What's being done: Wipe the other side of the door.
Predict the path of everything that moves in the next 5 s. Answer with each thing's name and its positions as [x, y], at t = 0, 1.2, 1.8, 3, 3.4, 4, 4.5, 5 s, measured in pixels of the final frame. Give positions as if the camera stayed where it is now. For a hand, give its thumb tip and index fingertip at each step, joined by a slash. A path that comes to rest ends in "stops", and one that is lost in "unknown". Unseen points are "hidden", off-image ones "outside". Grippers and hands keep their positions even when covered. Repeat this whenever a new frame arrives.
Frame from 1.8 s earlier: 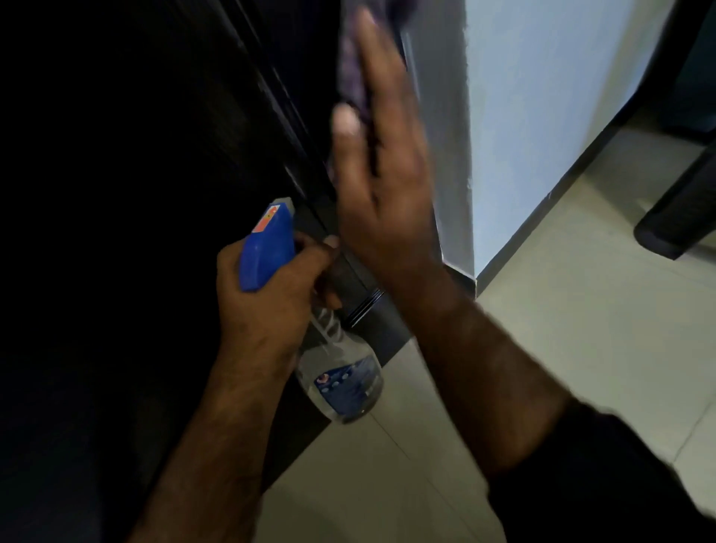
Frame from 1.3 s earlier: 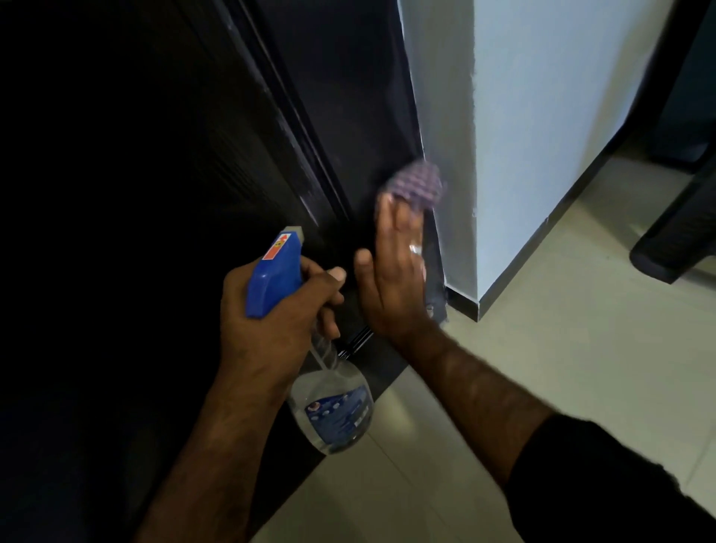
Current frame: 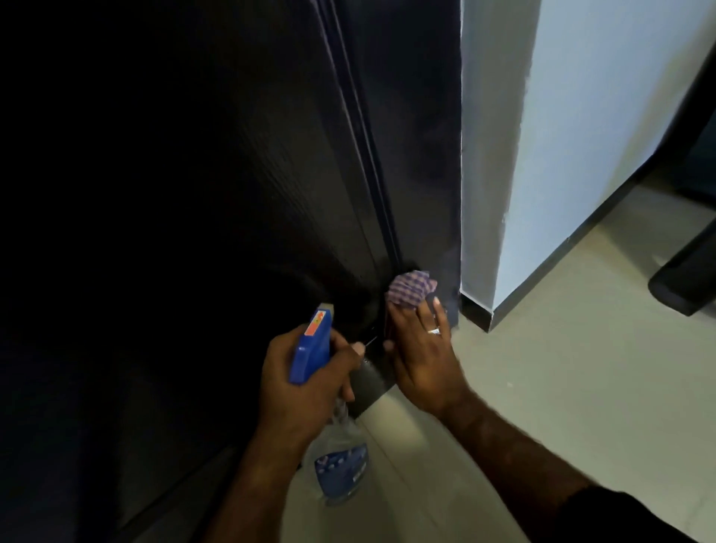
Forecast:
clear spray bottle with blue trigger head: [333, 416] [391, 419] [393, 410] [379, 413] [353, 449] outside outside hidden
purple checked cloth: [409, 291] [446, 340] [439, 317] [434, 322] [387, 359] [259, 468] outside outside
left hand: [354, 343]/[339, 358] [440, 371]/[423, 377] [420, 364]/[407, 366] [398, 356]/[390, 366] [370, 385]/[357, 396] [190, 501]/[174, 514] outside unknown
right hand: [392, 337]/[393, 294] [455, 333]/[457, 323] [453, 302]/[459, 293] [454, 309]/[445, 307] [402, 346]/[386, 352] [246, 447]/[255, 447] outside outside

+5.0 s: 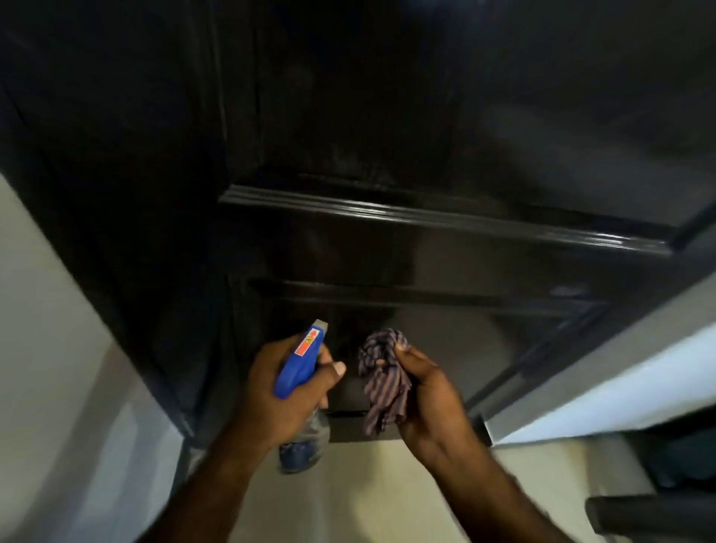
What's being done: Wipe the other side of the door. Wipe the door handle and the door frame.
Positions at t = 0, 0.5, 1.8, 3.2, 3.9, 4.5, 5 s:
clear spray bottle with blue trigger head: [305, 409] [474, 467] [523, 354] [563, 318] outside outside hidden
purple checked cloth: [384, 378] [570, 411] [529, 367] [674, 257] outside outside hidden
dark wooden door with steel knob: [358, 168] [358, 168] [358, 168] [358, 168] outside hidden hidden
left hand: [339, 366]/[324, 376] [515, 425]/[492, 417] [550, 342]/[539, 332] [569, 308]/[581, 288] outside outside unknown
right hand: [396, 351]/[376, 343] [601, 402]/[579, 389] [542, 350]/[532, 348] [683, 253]/[692, 244] outside outside unknown

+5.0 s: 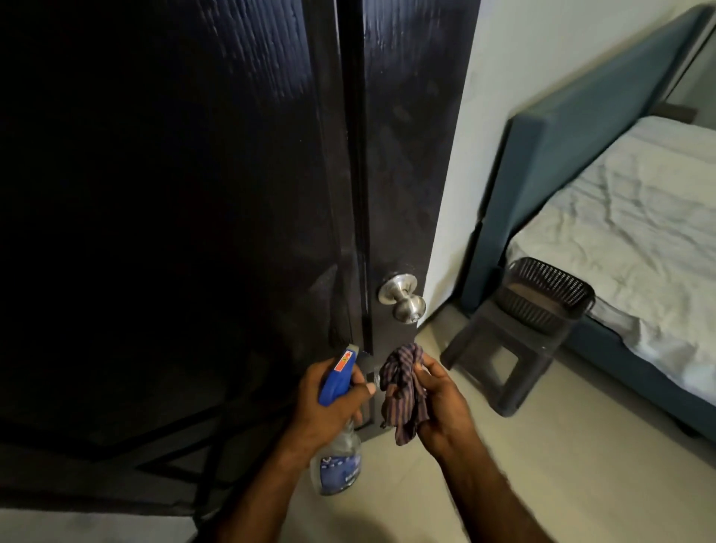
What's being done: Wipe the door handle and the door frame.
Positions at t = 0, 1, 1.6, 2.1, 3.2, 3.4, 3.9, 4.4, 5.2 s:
clear spray bottle with blue trigger head: [340, 437] [387, 490] outside outside [369, 541] [340, 523] [312, 464] [309, 448] [302, 453]
purple checked cloth: [403, 392] [443, 421] [447, 461] [459, 481] [399, 368] [437, 366] [413, 336] [424, 368] [439, 371]
dark wooden door with steel knob: [190, 235] [190, 235] [190, 235] [190, 235] [184, 235] [182, 243] [230, 257] [251, 244] [252, 231]
left hand: [369, 388]/[355, 386] [410, 427]/[398, 429] [424, 525]/[406, 521] [435, 509]/[410, 501] [394, 450]/[377, 453] [365, 437]/[352, 444] [361, 412]/[342, 403] [367, 405]/[344, 403] [364, 415]/[341, 407]
right hand: [415, 372]/[406, 360] [452, 398]/[432, 386] [466, 437]/[433, 423] [480, 449]/[450, 422] [401, 387]/[400, 359] [463, 339]/[447, 343] [412, 349]/[419, 343] [442, 330]/[438, 338] [449, 325]/[432, 339]

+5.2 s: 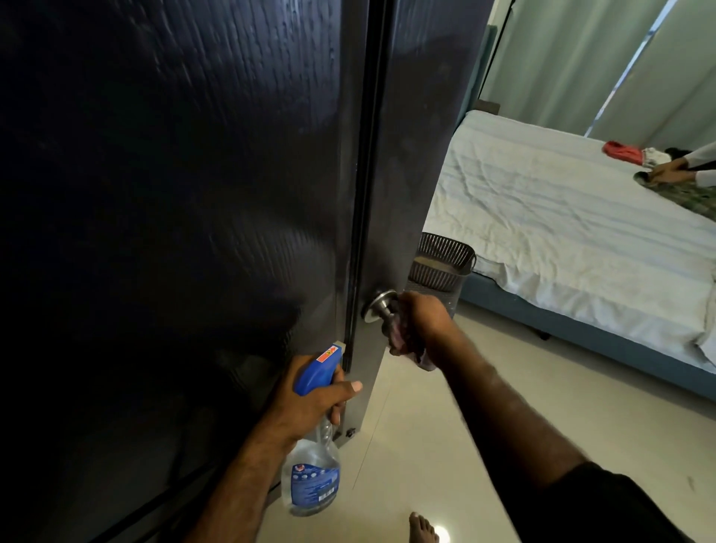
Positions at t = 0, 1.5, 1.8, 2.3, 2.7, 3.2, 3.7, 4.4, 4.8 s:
clear spray bottle with blue trigger head: [318, 442] [318, 446] [301, 446] [308, 444] [318, 444] [329, 443] [367, 434] [385, 422] [337, 413]
purple checked cloth: [403, 334] [376, 321] [390, 310] [400, 331] [380, 318] [395, 317] [408, 320] [417, 292] [350, 265]
dark wooden door with steel knob: [190, 246] [181, 252] [165, 256] [178, 258] [174, 263] [182, 247] [188, 255] [196, 262] [134, 263]
left hand: [365, 386]/[338, 389] [354, 388]/[334, 392] [343, 388]/[322, 390] [347, 386]/[326, 395] [364, 385]/[337, 394] [364, 382]/[339, 385] [372, 370]/[359, 387] [382, 357]/[370, 366] [334, 357]/[323, 370]
right hand: [402, 293]/[390, 310] [381, 332]/[387, 303] [368, 317]/[388, 311] [412, 310]/[374, 314] [367, 333]/[388, 301] [395, 326]/[387, 302] [398, 337]/[393, 305] [407, 296]/[407, 284] [355, 290]/[355, 252]

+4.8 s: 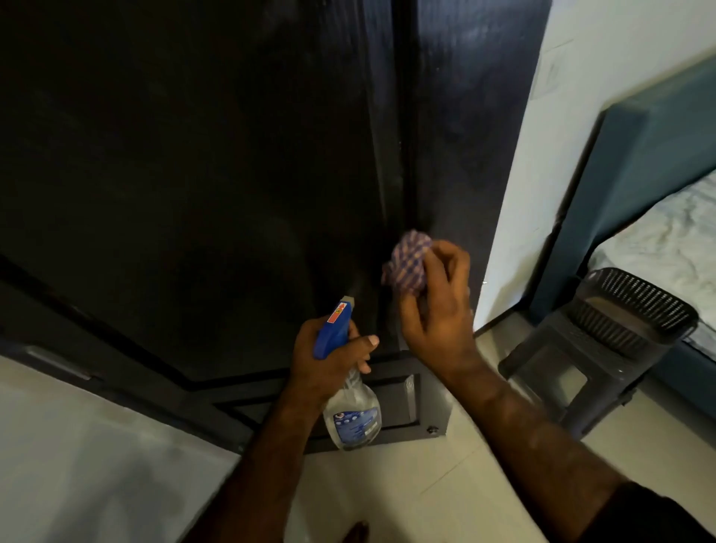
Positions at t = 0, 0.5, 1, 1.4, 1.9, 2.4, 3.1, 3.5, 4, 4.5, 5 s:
clear spray bottle with blue trigger head: [349, 386] [285, 388] [286, 381] [301, 382] [341, 370] [388, 373] [396, 393] [398, 346] [368, 330] [377, 366] [365, 389]
purple checked cloth: [408, 262] [377, 344] [376, 289] [422, 216] [439, 266] [476, 290] [456, 294] [456, 174] [442, 172] [448, 297] [448, 290]
dark wooden door with steel knob: [246, 213] [241, 195] [223, 190] [207, 190] [222, 175] [234, 161] [234, 161] [261, 164] [255, 164] [239, 173] [258, 196]
left hand: [369, 340]/[354, 345] [311, 345]/[293, 356] [311, 335]/[293, 345] [321, 330]/[307, 341] [368, 322]/[351, 331] [415, 317]/[398, 331] [445, 344]/[429, 350] [431, 308]/[411, 308] [399, 294]/[384, 291] [404, 324]/[390, 332] [398, 345]/[380, 344]
right hand: [406, 288]/[416, 251] [392, 357]/[377, 322] [384, 313]/[374, 284] [438, 242]/[433, 217] [442, 278]/[444, 269] [503, 283]/[479, 272] [487, 282]/[460, 273] [446, 216]/[455, 193] [440, 188]/[448, 176] [458, 275]/[446, 272] [440, 307]/[441, 295]

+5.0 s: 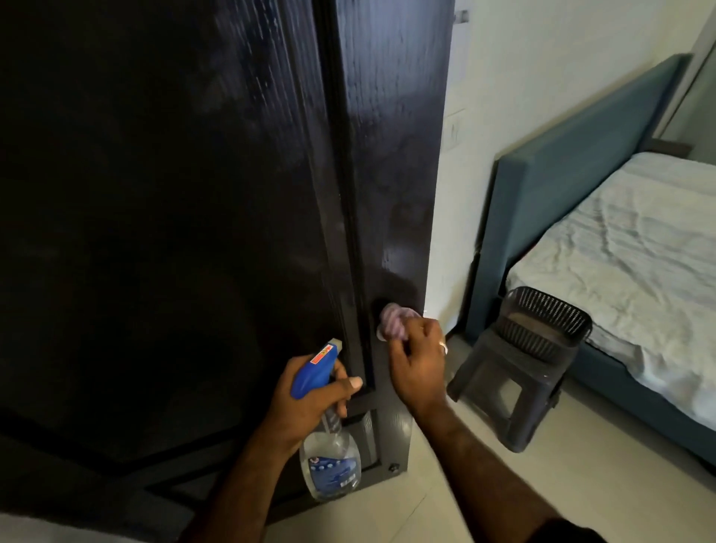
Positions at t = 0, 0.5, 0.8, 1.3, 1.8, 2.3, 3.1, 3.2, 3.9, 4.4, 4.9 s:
clear spray bottle with blue trigger head: [329, 431] [310, 462] [323, 517] outside outside [327, 528] [298, 503] [303, 506] outside outside outside
purple checked cloth: [396, 321] [389, 369] [439, 376] [458, 409] [329, 256] [323, 154] [387, 317] [389, 327] [410, 353] [406, 355] [400, 365]
dark wooden door with steel knob: [201, 246] [211, 258] [177, 255] [145, 263] [134, 272] [140, 261] [144, 235] [147, 238] [173, 266] [177, 245] [181, 251]
left hand: [356, 381]/[339, 382] [349, 406]/[329, 413] [352, 435]/[336, 449] [345, 457]/[333, 479] [335, 458]/[318, 475] [343, 439]/[331, 457] [324, 430]/[312, 442] [327, 432]/[314, 445] [356, 495]/[339, 495] [365, 473]/[349, 480] [366, 471]/[348, 484]
right hand: [391, 338]/[390, 326] [386, 397]/[392, 374] [420, 380]/[421, 372] [437, 402]/[425, 396] [347, 289]/[361, 259] [348, 209]/[362, 177] [388, 328]/[390, 314] [393, 341]/[396, 321] [409, 365]/[414, 348] [386, 386]/[392, 356] [383, 379]/[401, 366]

